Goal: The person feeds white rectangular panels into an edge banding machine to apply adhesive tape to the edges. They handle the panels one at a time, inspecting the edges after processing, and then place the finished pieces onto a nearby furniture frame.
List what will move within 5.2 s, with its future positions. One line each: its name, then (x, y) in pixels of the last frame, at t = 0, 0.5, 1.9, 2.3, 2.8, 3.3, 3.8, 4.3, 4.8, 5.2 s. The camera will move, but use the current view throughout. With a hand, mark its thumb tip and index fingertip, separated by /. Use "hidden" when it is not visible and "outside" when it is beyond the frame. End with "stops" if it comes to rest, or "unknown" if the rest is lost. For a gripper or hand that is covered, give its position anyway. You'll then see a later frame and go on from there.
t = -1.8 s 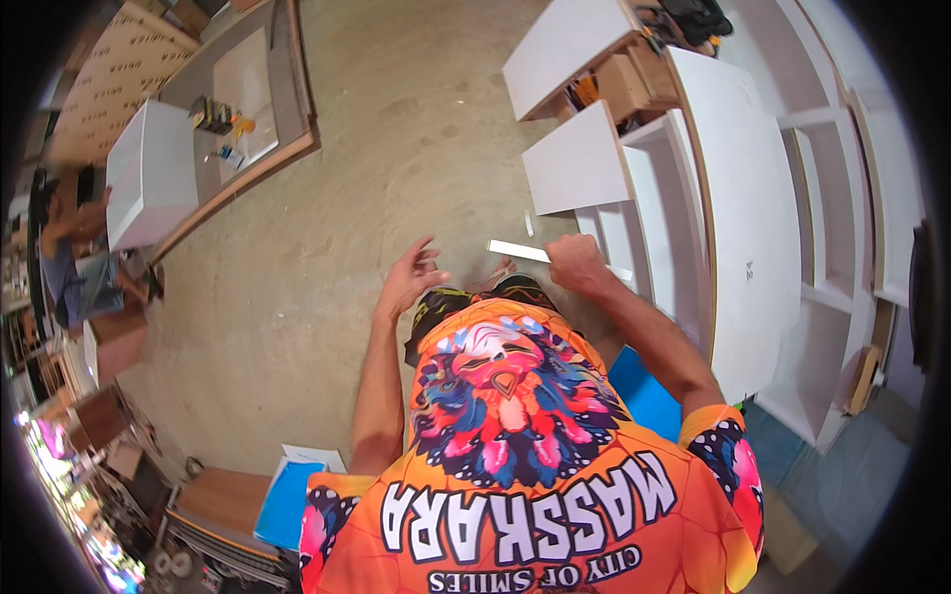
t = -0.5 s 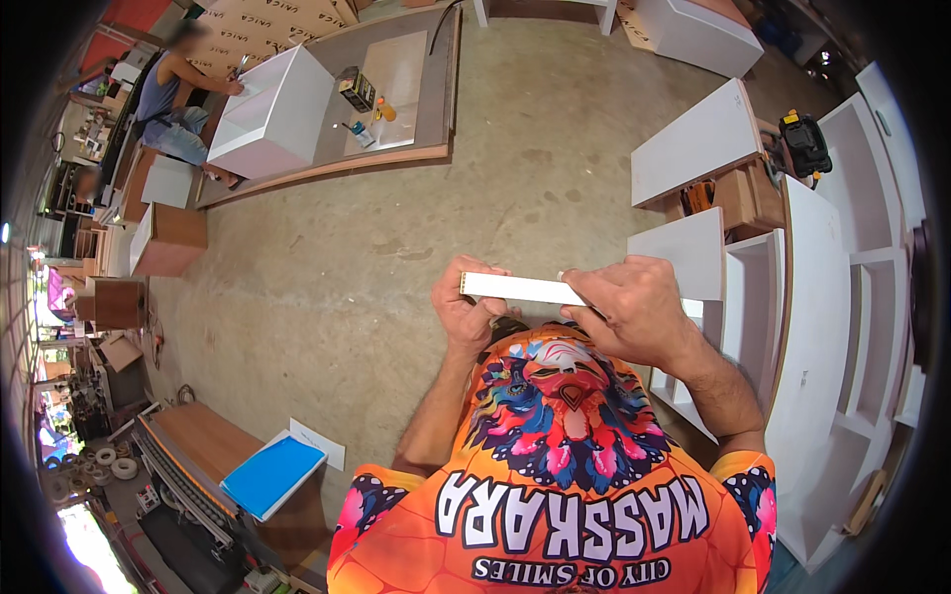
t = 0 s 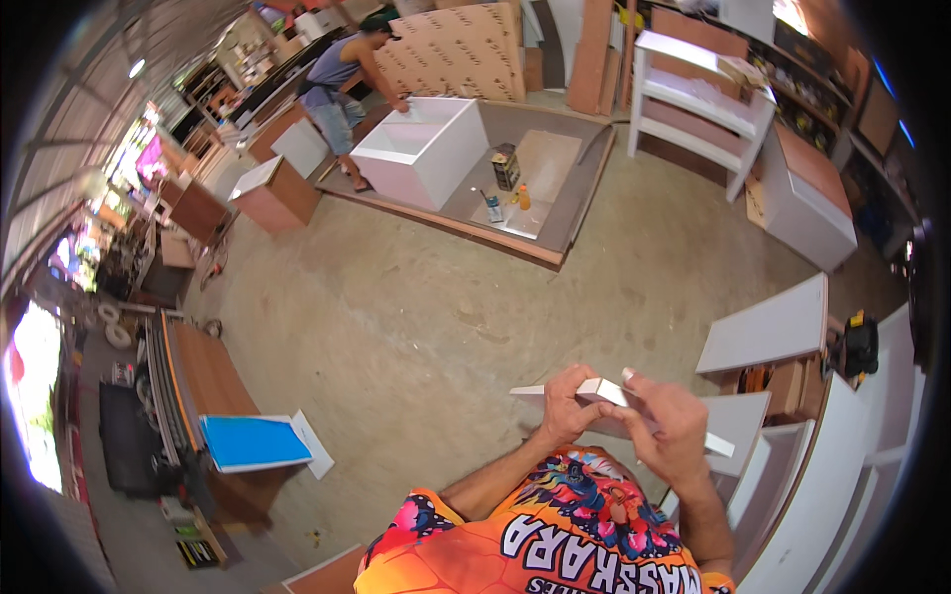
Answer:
long white rectangular panel: (612, 407) (540, 413) (549, 373) (583, 417) (630, 480) (640, 539) (643, 542) (652, 534) hidden hidden
left hand: (615, 410)/(599, 392) (571, 382)/(544, 371) (476, 362)/(472, 344) (588, 403)/(584, 387) (642, 445)/(654, 435) (612, 424)/(607, 417) (589, 414)/(581, 410) (596, 429)/(587, 426) (537, 460)/(531, 464) (521, 484)/(518, 489)
right hand: (624, 411)/(633, 378) (557, 383)/(539, 363) (615, 344)/(615, 311) (601, 433)/(605, 404) (638, 477)/(639, 473) (660, 540)/(661, 537) (658, 560)/(657, 558) (668, 561)/(673, 559) (718, 470)/(742, 447) (704, 460)/(736, 437)

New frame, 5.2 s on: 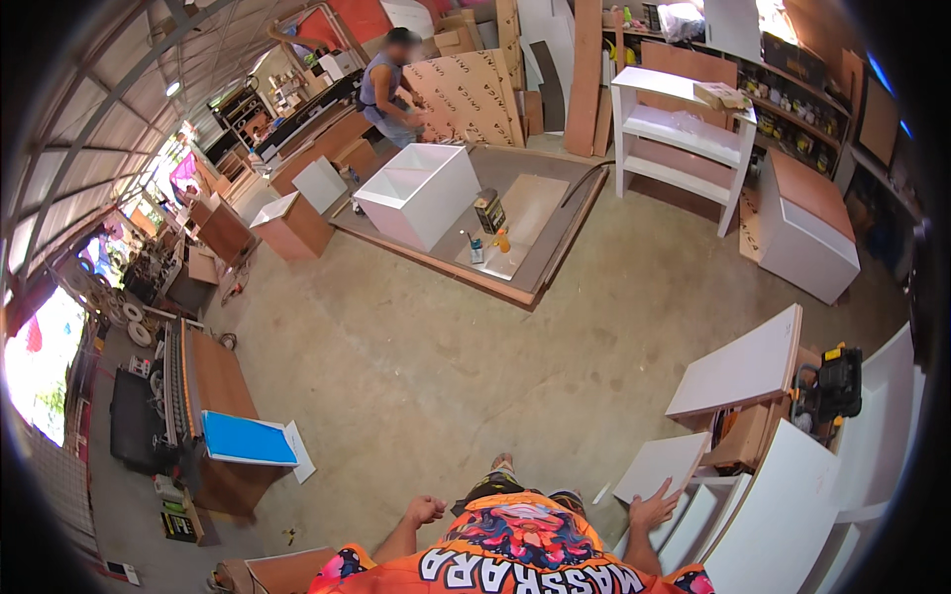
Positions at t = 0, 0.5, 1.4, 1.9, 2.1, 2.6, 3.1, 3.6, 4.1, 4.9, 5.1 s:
white panel with raw plywood edges: (661, 469) (640, 459) (355, 356) (318, 317) (309, 310) (279, 330) (248, 375) (250, 416) (249, 429) hidden hidden
left hand: (448, 502)/(446, 506) (418, 500)/(419, 506) (373, 362)/(389, 364) (317, 356)/(319, 343) (316, 356)/(317, 344) (295, 348)/(303, 339) (373, 370)/(382, 369) (325, 361)/(322, 355) (310, 347)/(307, 341) (364, 401)/(363, 401) (373, 385)/(366, 385)
right hand: (640, 502)/(676, 481) (635, 452)/(640, 451) (327, 297)/(324, 288) (299, 236)/(300, 238) (278, 241)/(277, 242) (239, 283)/(241, 285) (233, 368)/(232, 365) (232, 402)/(232, 409) (224, 421)/(224, 423) (354, 524)/(367, 534) (437, 563)/(451, 572)

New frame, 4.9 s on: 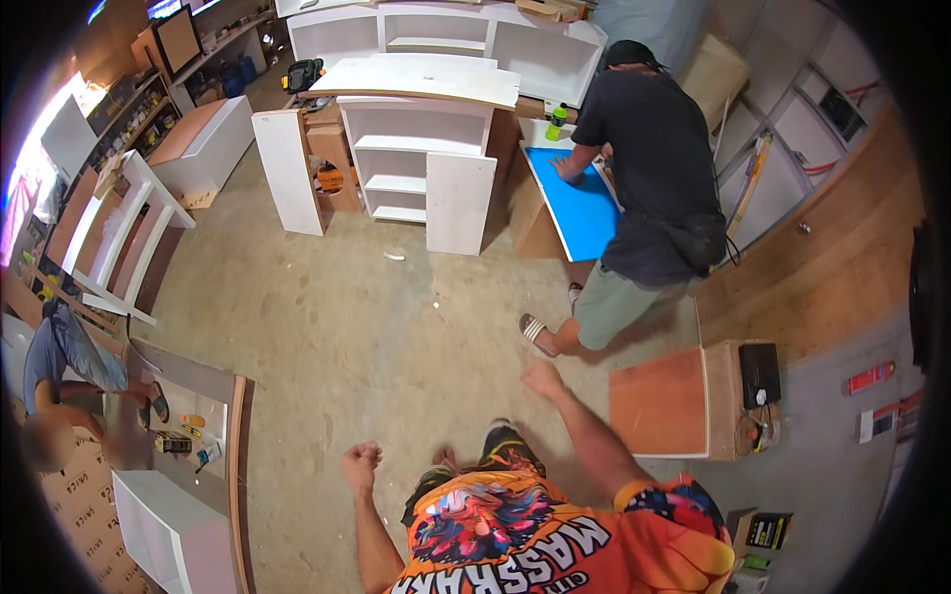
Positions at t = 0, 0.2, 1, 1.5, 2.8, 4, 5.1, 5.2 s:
long white rectangular panel: (458, 203) (458, 203) (460, 207) (402, 298) hidden hidden hidden outside
left hand: (371, 446)/(374, 450) (353, 455)/(357, 463) (439, 442)/(448, 448) (529, 459)/(534, 456) unknown
right hand: (523, 377)/(524, 362) (486, 273)/(487, 262) (469, 201)/(464, 191) (403, 293)/(401, 289) unknown

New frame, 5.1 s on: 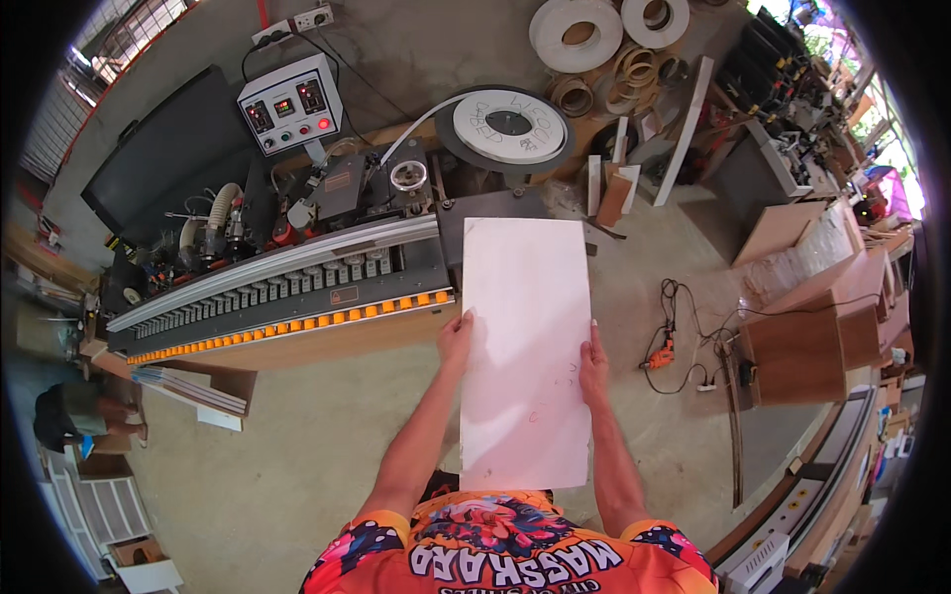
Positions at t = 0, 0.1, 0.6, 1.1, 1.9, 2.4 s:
long white rectangular panel: (526, 353) (519, 346) (494, 335) (488, 334) (481, 324) (469, 326)
left hand: (471, 313)/(471, 319) (458, 312)/(460, 319) (432, 312)/(437, 323) (435, 320)/(441, 334) (435, 312)/(425, 318) (423, 315)/(412, 320)
right hand: (585, 345)/(592, 326) (576, 333)/(582, 314) (541, 320)/(553, 297) (530, 321)/(547, 296) (522, 312)/(542, 290) (510, 314)/(530, 291)

